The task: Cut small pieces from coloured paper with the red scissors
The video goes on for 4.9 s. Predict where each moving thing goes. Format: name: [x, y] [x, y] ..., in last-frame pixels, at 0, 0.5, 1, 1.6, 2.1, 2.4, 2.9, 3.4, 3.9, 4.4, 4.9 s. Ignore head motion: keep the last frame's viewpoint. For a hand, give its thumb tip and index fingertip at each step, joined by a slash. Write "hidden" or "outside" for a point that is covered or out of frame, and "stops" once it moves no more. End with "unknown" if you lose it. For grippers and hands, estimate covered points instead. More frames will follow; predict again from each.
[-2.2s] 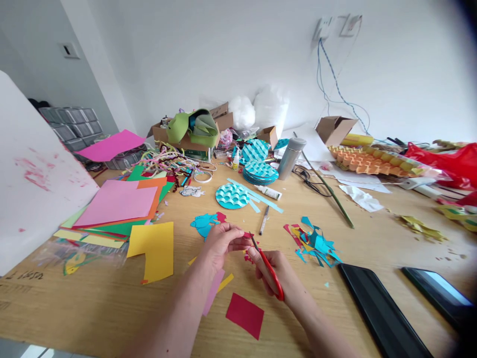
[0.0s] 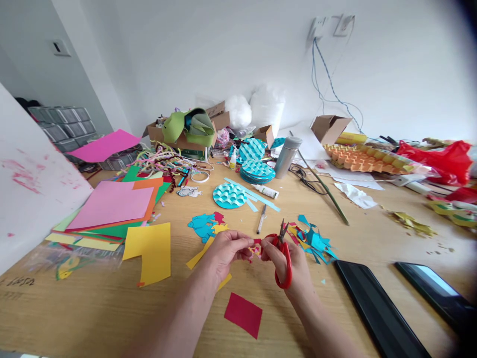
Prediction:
red-handled scissors: [283, 252] [267, 260] [266, 261] [267, 261] [266, 261] [266, 260] [267, 260] [268, 257] [278, 252] [264, 261] [263, 263]
small red paper piece: [257, 242] [249, 228] [253, 234] [254, 235] [253, 235] [253, 235] [253, 235] [252, 234] [255, 244] [246, 232] [248, 234]
left hand: [257, 241]/[255, 242] [249, 231]/[244, 232] [253, 237]/[251, 240] [255, 239]/[252, 241] [254, 239]/[251, 241] [255, 239]/[251, 241] [254, 238]/[251, 240] [253, 237]/[251, 238] [254, 248]/[256, 248] [245, 231]/[243, 232] [249, 234]/[246, 235]
right hand: [261, 239]/[264, 253] [251, 241]/[251, 266] [246, 242]/[252, 268] [247, 241]/[252, 268] [247, 242]/[252, 268] [247, 241]/[252, 268] [247, 240]/[254, 269] [248, 241]/[256, 267] [255, 239]/[262, 257] [247, 243]/[249, 269] [245, 246]/[250, 271]

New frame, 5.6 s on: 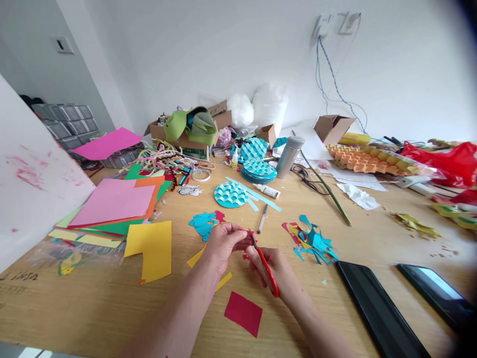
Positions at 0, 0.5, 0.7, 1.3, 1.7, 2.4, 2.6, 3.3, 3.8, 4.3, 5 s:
red-handled scissors: [264, 262] [264, 262] [264, 262] [266, 260] [279, 252] [266, 260] stops
small red paper piece: [250, 234] [249, 234] [249, 234] [247, 233] [255, 242] [253, 232] stops
left hand: [250, 233]/[246, 233] [250, 233]/[246, 233] [249, 232]/[246, 233] [246, 231]/[244, 232] [255, 239]/[253, 241] [254, 235]/[249, 236] stops
right hand: [243, 248]/[252, 270] [243, 247]/[253, 272] [243, 247]/[254, 272] [245, 245]/[255, 271] [255, 241]/[262, 258] [249, 242]/[251, 267] [248, 243]/[251, 268] [247, 244]/[252, 269] stops

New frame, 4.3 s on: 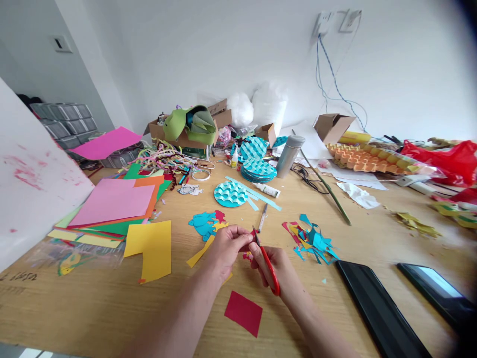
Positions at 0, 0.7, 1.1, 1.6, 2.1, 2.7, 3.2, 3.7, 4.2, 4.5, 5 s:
red-handled scissors: [266, 260] [268, 258] [279, 252] [281, 250] [286, 247] [288, 248] [287, 247] [285, 243] stops
small red paper piece: [254, 233] [252, 232] [256, 243] [254, 242] hidden hidden hidden hidden hidden hidden hidden
left hand: [255, 236]/[251, 237] [252, 235]/[249, 235] [256, 246]/[255, 248] [254, 241]/[251, 242] [253, 253]/[253, 256] [251, 254]/[252, 262] [245, 251]/[249, 254] [244, 253]/[248, 258] stops
right hand: [247, 243]/[253, 269] [248, 242]/[255, 268] [256, 241]/[261, 252] [261, 239]/[266, 255] [265, 235]/[272, 249] [267, 234]/[273, 250] [269, 231]/[265, 246] [278, 226]/[267, 244] [276, 227]/[265, 246] stops

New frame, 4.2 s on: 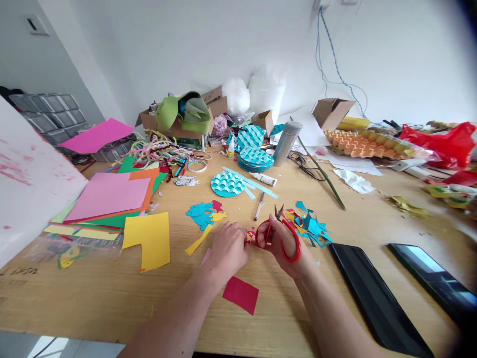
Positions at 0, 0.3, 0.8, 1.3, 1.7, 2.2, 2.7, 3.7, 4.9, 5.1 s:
red-handled scissors: [279, 230] [279, 230] [279, 230] [278, 230] [278, 230] [278, 230] [279, 233] [280, 237] [263, 247] [263, 247]
left hand: [244, 242]/[246, 245] [245, 243]/[246, 244] [242, 241]/[245, 246] [241, 241]/[245, 246] [242, 242]/[246, 247] [243, 242]/[245, 246] [250, 229]/[250, 229] [248, 222]/[248, 223] stops
right hand: [271, 213]/[261, 232] [270, 214]/[262, 231] [269, 214]/[262, 232] [268, 214]/[262, 232] [269, 213]/[262, 232] [270, 214]/[262, 232] [257, 226]/[259, 233] [264, 219]/[259, 239] [245, 233]/[253, 258] [245, 233]/[253, 258]

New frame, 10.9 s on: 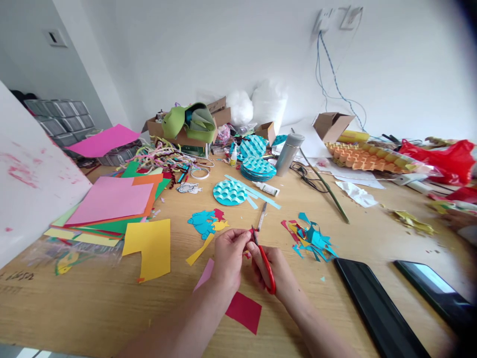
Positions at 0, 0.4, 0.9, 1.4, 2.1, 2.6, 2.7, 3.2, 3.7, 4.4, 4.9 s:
red-handled scissors: [264, 259] [266, 258] [263, 260] [264, 261] [265, 262] [264, 261] [264, 262] [264, 261] [268, 261] [276, 258] [280, 245]
small red paper piece: [252, 231] [253, 231] [249, 231] [247, 233] [247, 234] [247, 233] [247, 233] [246, 233] [239, 228] [235, 223] [255, 238]
left hand: [252, 234]/[253, 236] [253, 232]/[252, 236] [251, 230]/[248, 233] [248, 233]/[249, 235] [247, 233]/[248, 236] [247, 233]/[248, 236] [248, 233]/[248, 236] [247, 232]/[248, 237] [241, 226]/[239, 229] [235, 221]/[234, 223] [254, 236]/[253, 241]
right hand: [244, 243]/[254, 270] [247, 241]/[253, 269] [247, 243]/[252, 274] [244, 247]/[254, 275] [243, 246]/[256, 277] [241, 251]/[259, 278] [240, 251]/[259, 278] [240, 252]/[260, 278] [243, 248]/[262, 278] [269, 230]/[274, 273] [257, 238]/[260, 240]

